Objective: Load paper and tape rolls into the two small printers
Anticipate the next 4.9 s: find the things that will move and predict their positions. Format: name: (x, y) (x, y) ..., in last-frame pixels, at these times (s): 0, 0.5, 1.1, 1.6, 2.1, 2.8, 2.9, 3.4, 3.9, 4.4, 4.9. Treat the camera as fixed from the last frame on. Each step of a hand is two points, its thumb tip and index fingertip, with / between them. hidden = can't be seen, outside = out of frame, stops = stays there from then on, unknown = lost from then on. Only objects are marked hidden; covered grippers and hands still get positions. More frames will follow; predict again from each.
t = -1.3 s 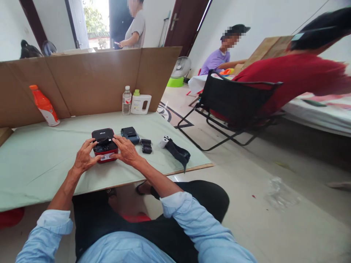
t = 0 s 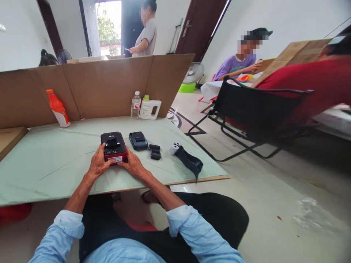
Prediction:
red and black label printer: (114, 148) (94, 144) (89, 148) stops
small dark blue portable printer: (138, 140) (138, 140) (138, 140) (138, 140) (138, 140) (136, 137) (133, 137) (123, 147) stops
left hand: (112, 160)/(106, 143) (94, 156)/(86, 140) (88, 158)/(78, 146) (113, 160)/(115, 154) (129, 154)/(127, 143) (136, 147)/(132, 133) (132, 149)/(128, 133) (121, 159)/(115, 142) (117, 156)/(115, 143) (112, 158)/(115, 148) (114, 152)/(118, 145)
right hand: (118, 162)/(121, 145) (99, 159)/(104, 140) (103, 164)/(102, 152) (129, 160)/(128, 155) (143, 149)/(141, 141) (135, 138)/(139, 132) (133, 139)/(136, 132) (125, 155)/(129, 142) (124, 159)/(128, 145) stops

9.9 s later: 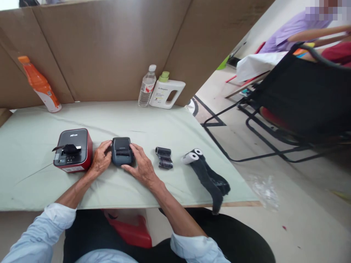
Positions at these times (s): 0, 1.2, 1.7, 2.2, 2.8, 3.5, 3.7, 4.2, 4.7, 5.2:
left hand: (109, 153)/(115, 142) (111, 151)/(116, 145) (110, 149)/(114, 147) (112, 145)/(115, 138) (113, 146)/(115, 137) (113, 147)/(115, 136) (112, 147)/(115, 135) (115, 144)/(117, 134) (114, 147)/(121, 136) (120, 149)/(120, 135)

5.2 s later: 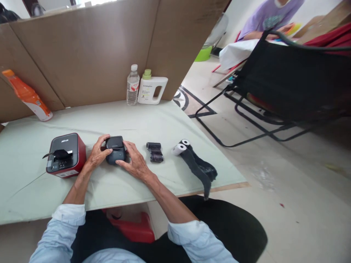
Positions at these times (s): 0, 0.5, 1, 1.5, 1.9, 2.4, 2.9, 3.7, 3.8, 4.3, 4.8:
left hand: (111, 150)/(111, 137) (112, 147)/(111, 136) (112, 147)/(111, 136) (112, 142)/(112, 135) (111, 142)/(112, 135) (111, 141)/(112, 135) (111, 141)/(112, 134) stops
right hand: (117, 161)/(121, 140) (118, 158)/(121, 141) (118, 158)/(121, 141) (119, 157)/(120, 142) (119, 152)/(119, 145) (118, 150)/(117, 149) (119, 150)/(118, 151) (125, 155)/(124, 150) (122, 156)/(121, 145) (117, 148)/(117, 146) (115, 148)/(115, 149)

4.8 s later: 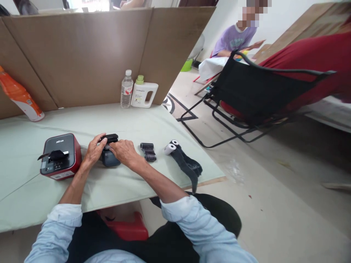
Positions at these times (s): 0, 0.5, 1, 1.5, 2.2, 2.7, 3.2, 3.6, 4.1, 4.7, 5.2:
black tape roll: (148, 151) (148, 151) (148, 151) (148, 151) (148, 151) (148, 151) (148, 151) (148, 151) (148, 151) (143, 148) (141, 154)
white paper roll with short dark end: (108, 147) (108, 147) (109, 146) (108, 146) (109, 146) (112, 144) (157, 138) (159, 133) (154, 136) stops
right hand: (111, 148)/(111, 150) (111, 147)/(112, 149) (111, 148)/(110, 145) (109, 144)/(109, 144) (113, 147)/(112, 143) (118, 145)/(114, 142) (159, 143)/(159, 143) (159, 138)/(159, 135) (154, 140)/(154, 138) (140, 150)/(143, 144) (141, 151)/(141, 147)

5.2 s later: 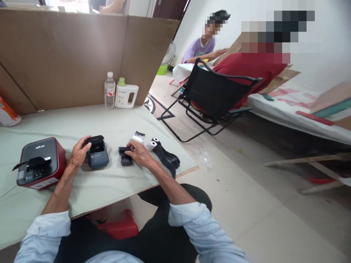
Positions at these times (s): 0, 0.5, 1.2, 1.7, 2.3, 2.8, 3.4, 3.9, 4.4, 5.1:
black tape roll: (126, 155) (125, 152) (120, 160) (120, 158) (109, 154) (97, 155) (96, 157) (97, 160) (97, 157) (98, 156)
right hand: (127, 152)/(126, 148) (127, 151)/(125, 150) (131, 165)/(121, 153) (128, 158)/(117, 152) (114, 151)/(104, 149) (102, 150)/(94, 150) (100, 159)/(94, 152) (100, 165)/(96, 157) (101, 159)/(101, 144) (102, 159)/(102, 144)

